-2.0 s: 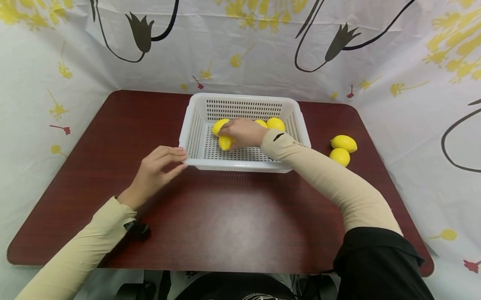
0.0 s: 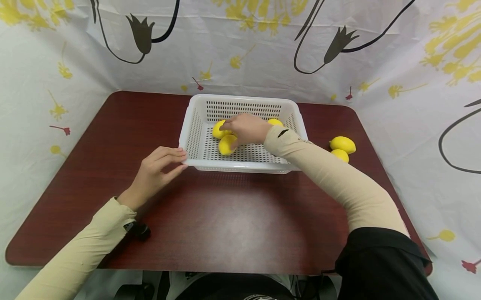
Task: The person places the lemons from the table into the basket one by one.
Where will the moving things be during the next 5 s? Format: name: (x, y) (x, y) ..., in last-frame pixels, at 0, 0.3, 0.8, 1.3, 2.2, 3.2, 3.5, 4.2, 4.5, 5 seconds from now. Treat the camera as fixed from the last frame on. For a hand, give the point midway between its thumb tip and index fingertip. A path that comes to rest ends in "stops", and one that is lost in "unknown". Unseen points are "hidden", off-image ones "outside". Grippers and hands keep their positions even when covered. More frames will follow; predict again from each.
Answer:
right hand: (229, 140) (233, 125) (250, 111) (284, 112) (330, 128) (342, 151) (342, 155) (337, 162) stops

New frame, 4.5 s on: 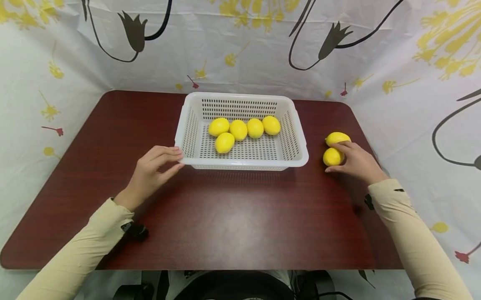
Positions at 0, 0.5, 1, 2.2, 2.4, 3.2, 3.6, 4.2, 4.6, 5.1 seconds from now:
yellow lemon: (334, 157) (334, 159) (335, 160) (334, 159) (335, 157) (342, 140) (345, 128) (340, 126) (338, 125) (331, 121)
right hand: (333, 159) (332, 160) (335, 161) (333, 159) (334, 159) (342, 142) (345, 130) (338, 127) (336, 127) (329, 123)

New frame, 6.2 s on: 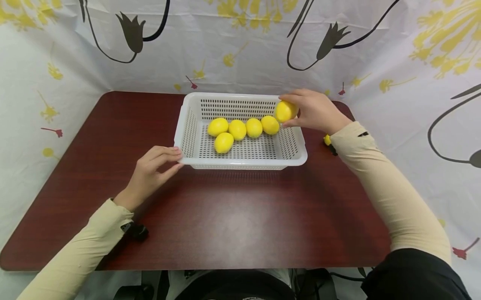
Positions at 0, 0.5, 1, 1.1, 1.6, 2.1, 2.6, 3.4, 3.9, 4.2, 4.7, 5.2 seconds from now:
yellow lemon: (286, 111) (265, 113) (252, 121) (250, 122) (242, 131) (238, 138) (236, 141) (235, 144) (234, 144) (235, 145) (235, 146) (241, 147)
right hand: (286, 113) (265, 116) (251, 124) (249, 125) (243, 133) (240, 140) (238, 143) (237, 147) (237, 147) (237, 148) (237, 148) (236, 139)

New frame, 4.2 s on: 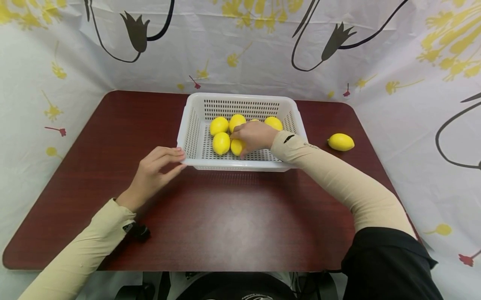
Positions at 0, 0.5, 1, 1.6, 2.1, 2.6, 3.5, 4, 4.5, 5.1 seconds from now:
right hand: (240, 149) (240, 149) (240, 140) (247, 121) (275, 112) (304, 114) (338, 119) (341, 132) (338, 140) (337, 141)

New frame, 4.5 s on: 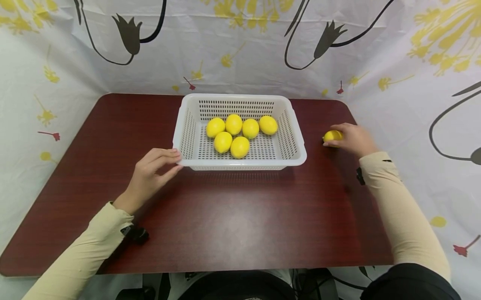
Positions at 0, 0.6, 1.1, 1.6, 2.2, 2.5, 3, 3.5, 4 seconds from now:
yellow lemon: (334, 137) (333, 139) (338, 138) (335, 138) (338, 137) (342, 127) (350, 105) (331, 104) (311, 102)
right hand: (332, 137) (331, 138) (339, 138) (336, 139) (339, 137) (343, 126) (347, 107) (329, 106) (309, 102)

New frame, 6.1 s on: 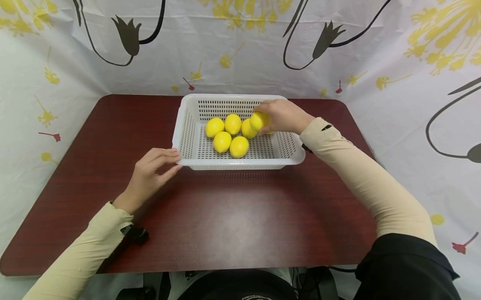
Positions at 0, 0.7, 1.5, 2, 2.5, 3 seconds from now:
yellow lemon: (260, 121) (249, 119) (242, 120) (237, 125) (235, 130) (235, 138)
right hand: (261, 124) (250, 122) (243, 122) (238, 126) (236, 131) (237, 140)

